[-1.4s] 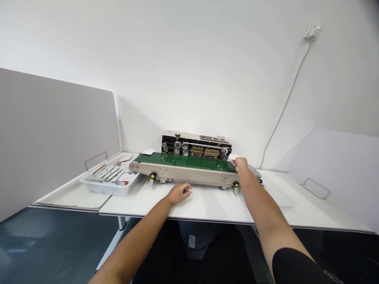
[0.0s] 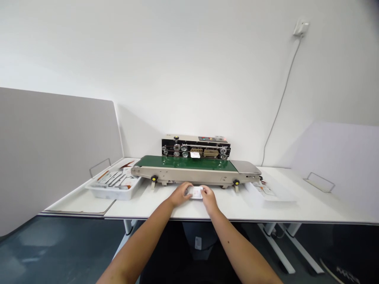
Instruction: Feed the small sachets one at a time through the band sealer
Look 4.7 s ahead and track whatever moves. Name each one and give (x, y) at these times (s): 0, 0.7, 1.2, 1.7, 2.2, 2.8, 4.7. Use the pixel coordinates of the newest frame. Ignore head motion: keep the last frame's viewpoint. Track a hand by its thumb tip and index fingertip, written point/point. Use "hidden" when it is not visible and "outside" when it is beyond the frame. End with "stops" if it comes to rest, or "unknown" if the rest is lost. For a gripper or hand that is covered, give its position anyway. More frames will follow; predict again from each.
small white sachet: (196, 192) (197, 192) (200, 195) (231, 156) (211, 154) stops
left hand: (191, 195)/(193, 187) (191, 189)/(188, 188) (191, 189)/(188, 188) (191, 189)/(189, 189) (191, 197)/(189, 190) (191, 191)/(193, 188) (193, 197)/(191, 196)
right hand: (201, 190)/(199, 188) (201, 190)/(201, 187) (205, 194)/(202, 191) (231, 158)/(231, 157) (207, 180)/(204, 176) (192, 199)/(190, 194) unknown

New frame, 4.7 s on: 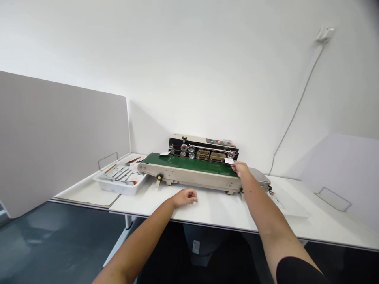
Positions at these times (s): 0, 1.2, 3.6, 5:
left hand: (198, 200)/(195, 198) (175, 258)/(185, 244) (171, 209)/(176, 195) (172, 208)/(176, 195)

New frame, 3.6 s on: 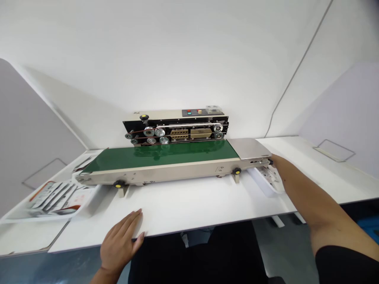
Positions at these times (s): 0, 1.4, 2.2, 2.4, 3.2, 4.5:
bunch of white and orange sachets: hidden (267, 142) (207, 178) (181, 207) (193, 200) (187, 220)
left hand: (142, 230)/(144, 213) (143, 228)/(143, 213) (164, 221)/(164, 201) (183, 220)/(184, 195) (183, 212)/(188, 196) (183, 214)/(185, 196)

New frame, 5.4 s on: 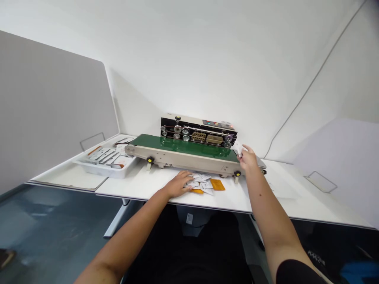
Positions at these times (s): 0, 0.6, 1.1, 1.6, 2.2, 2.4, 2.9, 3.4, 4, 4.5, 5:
small white sachet: (237, 148) (233, 146) (213, 143) (213, 143) (213, 143) (213, 143) (213, 143) (213, 143) (213, 143) hidden hidden
small white sachet: hidden hidden hidden hidden (189, 182) (192, 182) (190, 189) (226, 149) (215, 145) stops
left hand: (192, 189)/(195, 181) (191, 189)/(193, 184) (191, 190)/(193, 178) (190, 185)/(191, 185) (183, 175)/(183, 175) (185, 177)/(188, 174) (186, 180)/(184, 178) (185, 181)/(185, 175) (188, 187)/(191, 176) (188, 187)/(193, 182) (189, 189)/(194, 175)
right hand: (240, 147)/(242, 145) (239, 148)/(242, 146) (230, 149)/(230, 146) (194, 186)/(190, 180) (192, 186)/(190, 178) (194, 183)/(191, 181) (198, 182)/(195, 178) (232, 154)/(232, 151) (232, 148)/(232, 146) (201, 187)/(195, 179) (207, 178)/(201, 175)

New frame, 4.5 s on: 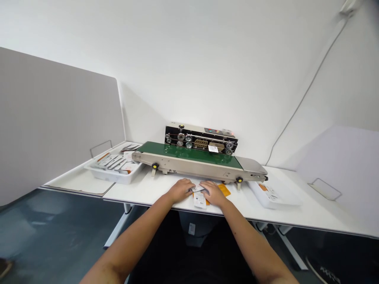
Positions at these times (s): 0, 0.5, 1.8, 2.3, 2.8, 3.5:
small white sachet: (197, 188) (202, 187) (230, 152) (215, 150) stops
small white sachet: hidden hidden hidden hidden (196, 195) (195, 182)
left hand: (192, 192)/(196, 188) (193, 194)/(197, 180) (190, 188)/(191, 180) (192, 196)/(195, 188) (193, 195)/(194, 190) (189, 182)/(188, 176)
right hand: (204, 193)/(199, 185) (210, 184)/(204, 180) (235, 150)/(236, 152) (198, 187)/(197, 175) (192, 199)/(192, 183) (198, 182)/(196, 178)

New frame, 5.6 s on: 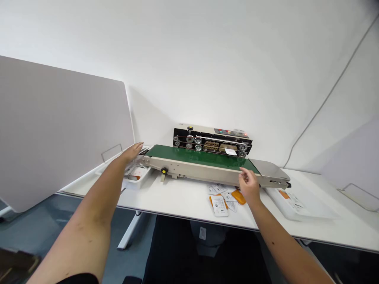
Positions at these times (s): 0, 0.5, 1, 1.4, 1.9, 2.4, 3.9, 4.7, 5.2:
small white sachet: (219, 205) (219, 205) (219, 205) (218, 201) (217, 197) (230, 192) (255, 157) (243, 153) (231, 152)
right hand: (241, 175)/(240, 169) (237, 196)/(234, 191) (229, 201)/(228, 191) (221, 208)/(221, 193) (215, 204)/(220, 195) (230, 195)/(229, 192) (263, 159)/(261, 159) (251, 157)/(248, 157) (238, 157)/(234, 157)

